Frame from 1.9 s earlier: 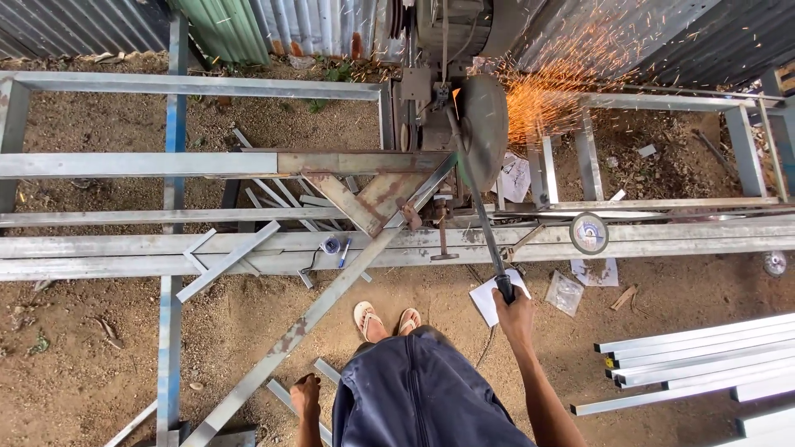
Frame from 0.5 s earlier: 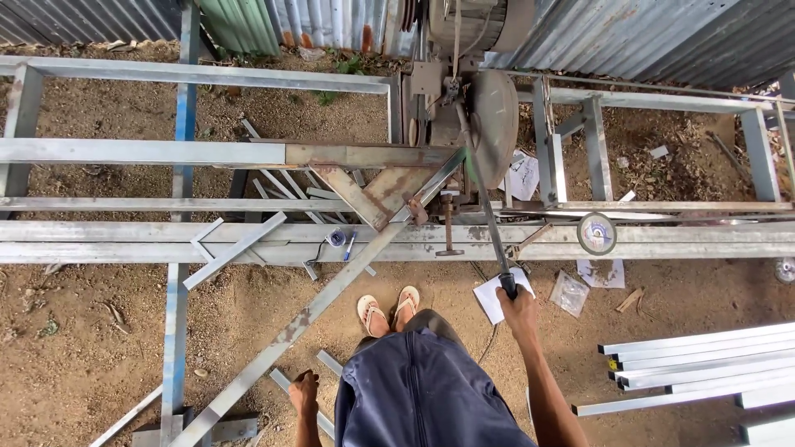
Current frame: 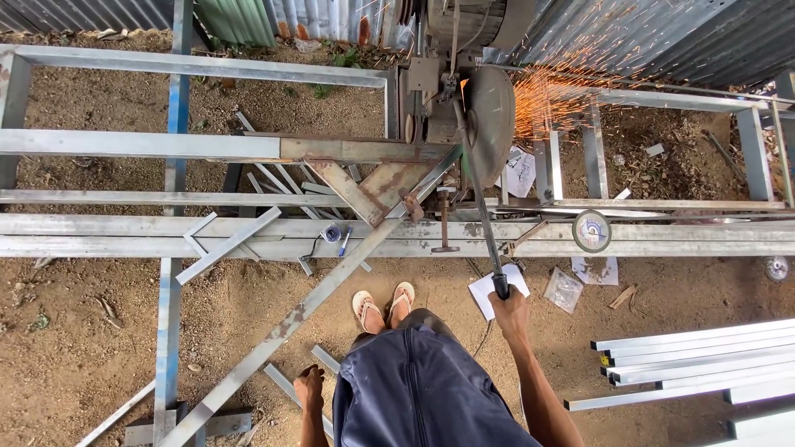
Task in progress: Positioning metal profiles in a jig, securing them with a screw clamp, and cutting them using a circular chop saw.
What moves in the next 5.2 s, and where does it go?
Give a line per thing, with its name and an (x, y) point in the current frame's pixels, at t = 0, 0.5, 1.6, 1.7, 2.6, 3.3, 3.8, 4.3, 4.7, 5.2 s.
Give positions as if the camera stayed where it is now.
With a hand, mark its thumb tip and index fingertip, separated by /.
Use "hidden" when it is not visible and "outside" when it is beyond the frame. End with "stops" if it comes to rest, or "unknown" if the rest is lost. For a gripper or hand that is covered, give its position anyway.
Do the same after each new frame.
left hand: (314, 370)/(317, 364) (314, 370)/(317, 364) (313, 368)/(318, 362) (313, 368)/(316, 362) (309, 367)/(312, 361) (310, 368)/(313, 363) (317, 370)/(320, 364) (311, 372)/(314, 366) (326, 364)/(333, 358) (308, 376)/(310, 372)

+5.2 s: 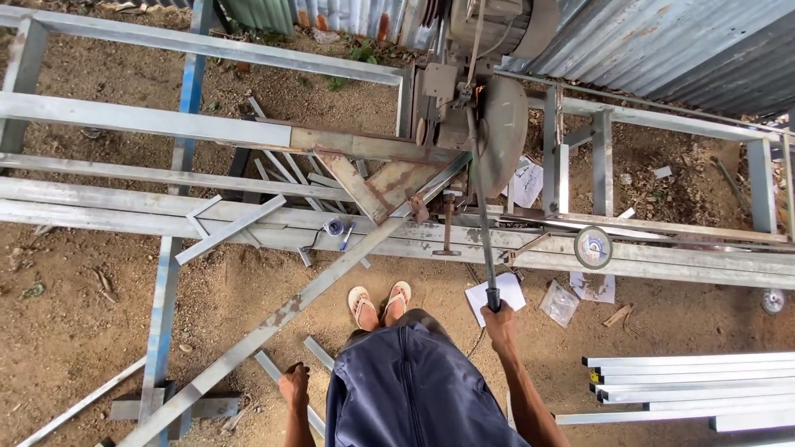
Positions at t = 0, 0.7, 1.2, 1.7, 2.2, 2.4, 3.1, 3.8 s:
chop saw head with lever handle: (498, 137) (497, 140) (505, 137) (510, 140) (540, 121) (551, 115) (516, 139) (581, 105)
left hand: (300, 366)/(301, 362) (302, 369)/(306, 363) (302, 371)/(306, 367) (300, 360)/(303, 352) (299, 358)/(303, 356) (307, 359)/(312, 354) (299, 351)/(302, 345) (331, 320)/(331, 320)
right hand: (483, 310)/(486, 310) (477, 314)/(480, 310) (483, 312)/(485, 310) (479, 312)/(482, 314) (529, 267)/(531, 281) (549, 245)/(555, 255) (487, 313)/(496, 309) (594, 191)/(581, 183)

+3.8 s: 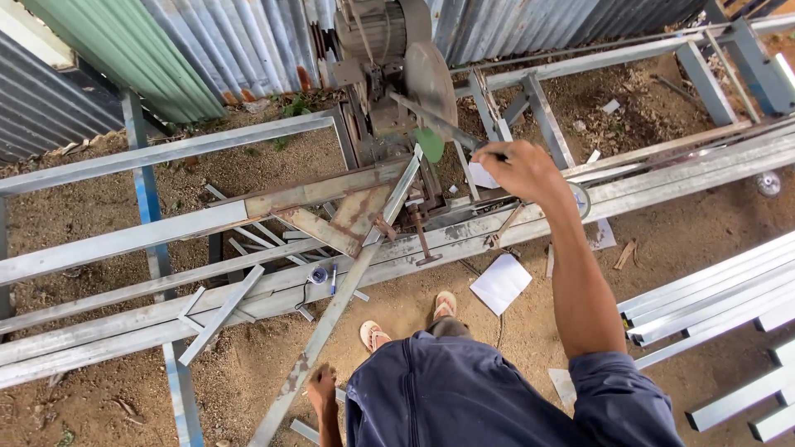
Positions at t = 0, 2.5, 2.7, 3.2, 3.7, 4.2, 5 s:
chop saw head with lever handle: (430, 94) (375, 127) (375, 127) (375, 127) (431, 90) (430, 113) (430, 113)
rusty wrench: (507, 223) (457, 188) (488, 205) (507, 235) (504, 229) stops
right hand: (486, 161)/(478, 157) (461, 214)/(458, 216) (491, 235)/(491, 235) (490, 259)/(499, 260) (473, 234)/(471, 237) (384, 225)/(394, 231) (374, 218)/(376, 205)

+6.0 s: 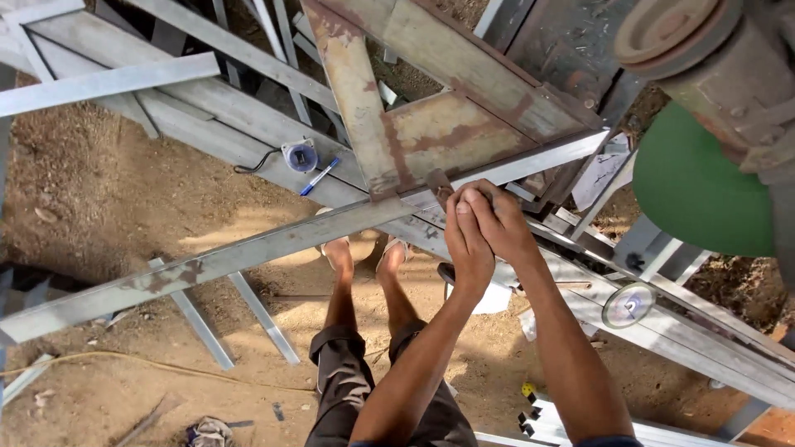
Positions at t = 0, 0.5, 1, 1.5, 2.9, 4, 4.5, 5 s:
rusty screw clamp: (447, 194) (450, 218) (453, 291) (388, 205) hidden hidden hidden hidden
short mitred square metal tube: (515, 170) (515, 170) (515, 170) (515, 170) (450, 264) (512, 140) (529, 148) (510, 166)
left hand: (455, 206)/(470, 191) (423, 198)/(424, 179) (410, 263)/(407, 249) (330, 186)/(323, 155) (410, 303)/(405, 286) (502, 136)/(535, 107) (556, 124)/(566, 119) (494, 164)/(530, 143)
right hand: (493, 194)/(476, 175) (436, 227)/(443, 243) (451, 304)/(430, 307) (398, 209)/(412, 221) (487, 228)/(480, 225) (608, 167)/(596, 150) (625, 176)/(616, 155) (631, 196)/(614, 176)

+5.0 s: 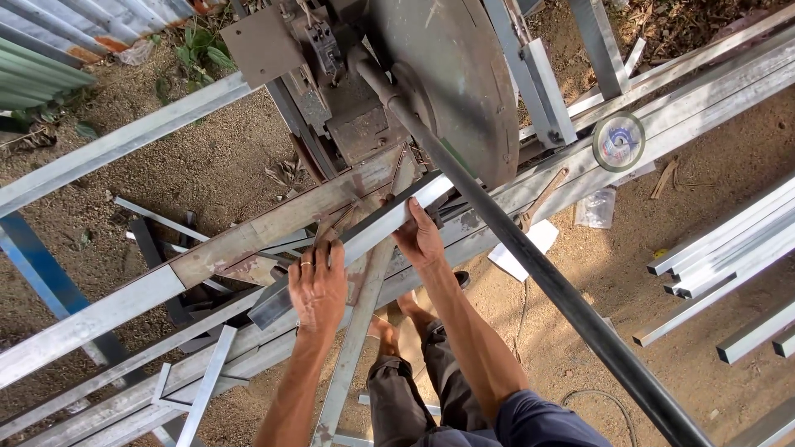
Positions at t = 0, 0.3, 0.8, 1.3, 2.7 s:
short mitred square metal tube: (354, 246) (346, 243) (341, 209) (355, 226) (394, 339)
left hand: (340, 260)/(335, 244) (325, 257)/(331, 243) (367, 202)/(377, 178) (369, 233)/(378, 205) (430, 374)/(406, 351)
right hand: (411, 197)/(399, 194) (404, 206)/(395, 207) (428, 174)/(422, 158) (435, 202)/(424, 189) (396, 325)/(419, 299)

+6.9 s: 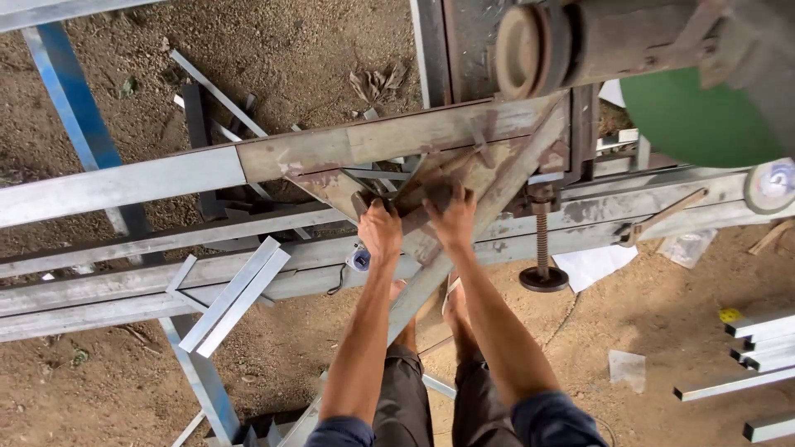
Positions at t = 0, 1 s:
rusty screw clamp: (416, 199) (458, 323)
left hand: (391, 206)/(388, 212) (428, 319)/(434, 312)
right hand: (430, 197)/(461, 177) (449, 339)/(453, 326)

